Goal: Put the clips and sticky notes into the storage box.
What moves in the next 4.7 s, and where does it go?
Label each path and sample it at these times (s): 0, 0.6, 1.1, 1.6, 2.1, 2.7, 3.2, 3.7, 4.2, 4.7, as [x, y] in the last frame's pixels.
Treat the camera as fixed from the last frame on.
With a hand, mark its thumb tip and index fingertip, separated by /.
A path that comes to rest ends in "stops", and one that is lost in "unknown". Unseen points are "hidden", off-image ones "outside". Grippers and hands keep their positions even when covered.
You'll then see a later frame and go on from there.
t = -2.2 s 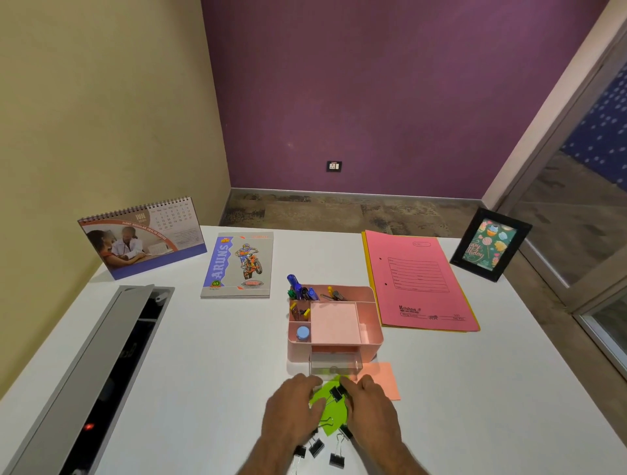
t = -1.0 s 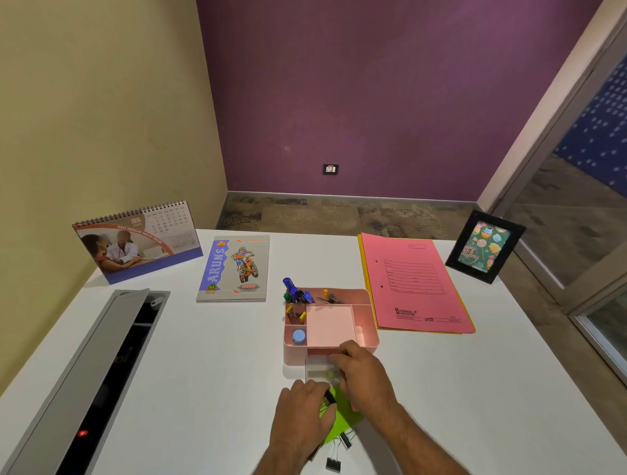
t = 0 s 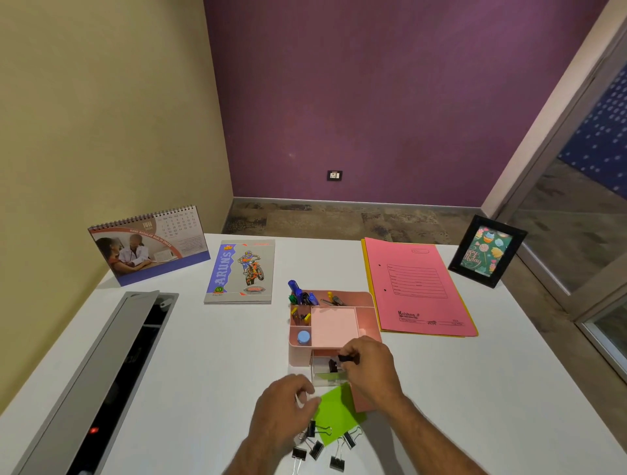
black binder clip: [312, 429] [315, 424] [318, 385] [334, 361] [331, 361] hidden hidden hidden hidden hidden
black binder clip: [316, 450] [316, 450] [316, 450] [316, 450] [315, 447] [321, 388] [329, 366] [330, 360] hidden hidden
black binder clip: [299, 454] [299, 454] [299, 454] [299, 454] [299, 454] [299, 454] [299, 454] [308, 431] [317, 406] [322, 383]
left hand: [320, 398]/[311, 394] [316, 433]/[312, 421] [328, 395]/[320, 392] [338, 413]/[321, 394] [318, 457]/[325, 432] [329, 400]/[325, 386] [336, 397]/[318, 376] [315, 452]/[300, 434] [315, 389]/[316, 398] [314, 370]/[316, 374]
right hand: [347, 366]/[339, 355] [345, 357]/[338, 354] [330, 383]/[327, 373] [349, 365]/[338, 360] [343, 364]/[332, 356] [329, 378]/[324, 366] [331, 365]/[328, 355] [338, 362]/[332, 357] [336, 371]/[330, 360] [335, 379]/[329, 373]

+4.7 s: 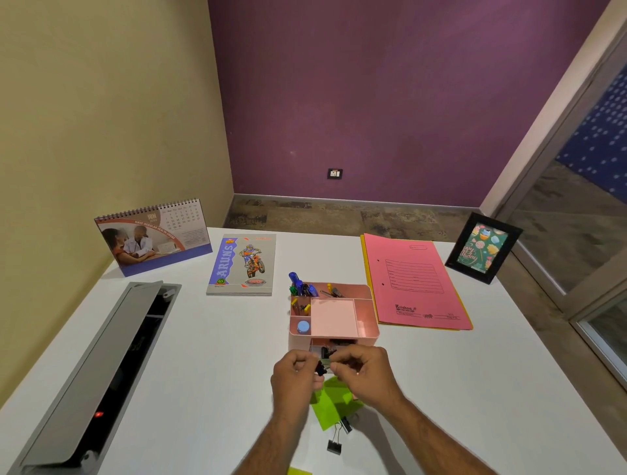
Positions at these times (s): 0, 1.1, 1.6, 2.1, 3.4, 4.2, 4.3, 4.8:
black binder clip: [321, 368] [337, 348] hidden hidden hidden hidden hidden hidden
black binder clip: [334, 447] hidden [334, 427] [334, 377] [337, 353] hidden hidden hidden
black binder clip: [347, 424] [347, 424] [347, 424] [347, 424] [352, 432] [334, 360] [330, 355] [325, 350]
left hand: [313, 357]/[315, 361] [338, 442]/[330, 425] [332, 439]/[335, 422] [344, 391]/[333, 372] outside/[335, 459] [336, 375]/[325, 368] [326, 373]/[315, 366] [281, 398]/[256, 381]
right hand: [333, 365]/[328, 359] [351, 355]/[338, 348] [356, 357]/[343, 348] [343, 371]/[339, 364] [350, 364]/[341, 357] [344, 359]/[338, 354] [344, 357]/[335, 355] [332, 363]/[327, 354]

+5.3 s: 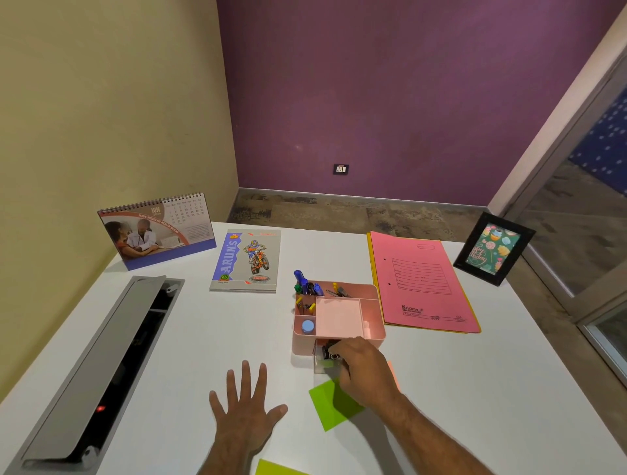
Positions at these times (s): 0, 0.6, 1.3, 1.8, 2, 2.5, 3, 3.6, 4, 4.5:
green sticky note pad: [335, 403] [335, 403] [327, 403] [325, 405] [325, 387] [340, 350] [377, 318] [366, 324] stops
yellow sticky note pad: [278, 469] [278, 469] [278, 469] [278, 469] [278, 469] [278, 469] outside outside [312, 431] [343, 371]
clear plastic drawer: [327, 357] [335, 352] [337, 345] stops
left hand: [281, 401]/[255, 361] [285, 394]/[263, 390] [289, 401]/[266, 390] [332, 401]/[310, 370] [326, 394]/[314, 358] [330, 364]/[316, 342] outside/[303, 448] outside/[293, 452] [315, 428]/[308, 411] [340, 364]/[328, 350]
right hand: [344, 367]/[331, 354] [341, 374]/[328, 357] [349, 422]/[334, 384] [337, 399]/[341, 395] [336, 389]/[339, 384] [360, 350]/[359, 339] [386, 319]/[385, 310] [379, 334]/[375, 321] [343, 358]/[342, 350] [362, 354]/[353, 341]

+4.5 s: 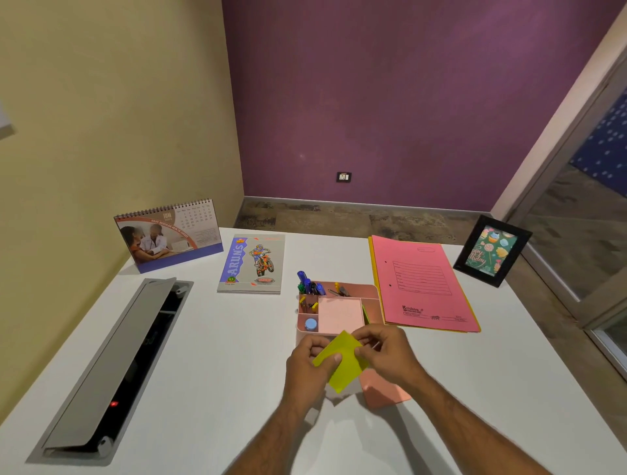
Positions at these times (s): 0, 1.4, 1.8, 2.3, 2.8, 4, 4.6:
yellow sticky note pad: [343, 360] [369, 316] stops
orange sticky note pad: [383, 389] [368, 390] [366, 391] [382, 331] [378, 310] [370, 325] [369, 319]
left hand: [341, 358]/[330, 345] [356, 428]/[355, 394] [356, 407]/[350, 370] [361, 328]/[367, 323] [362, 299]/[377, 292] [360, 328]/[374, 312] [319, 293]/[305, 273]
right hand: [362, 347]/[353, 335] [375, 414]/[376, 373] [367, 407]/[374, 390] [374, 382]/[388, 371] [376, 410]/[396, 391] [374, 408]/[395, 376] [391, 361]/[393, 362]

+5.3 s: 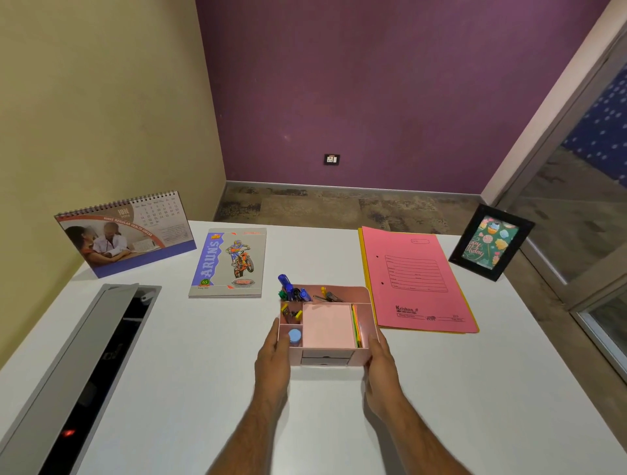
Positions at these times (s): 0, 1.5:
pink desk organizer box: [327, 326] [318, 247]
left hand: [283, 331]/[283, 318] [279, 254]/[283, 244]
right hand: [368, 334]/[366, 323] [351, 257]/[346, 247]

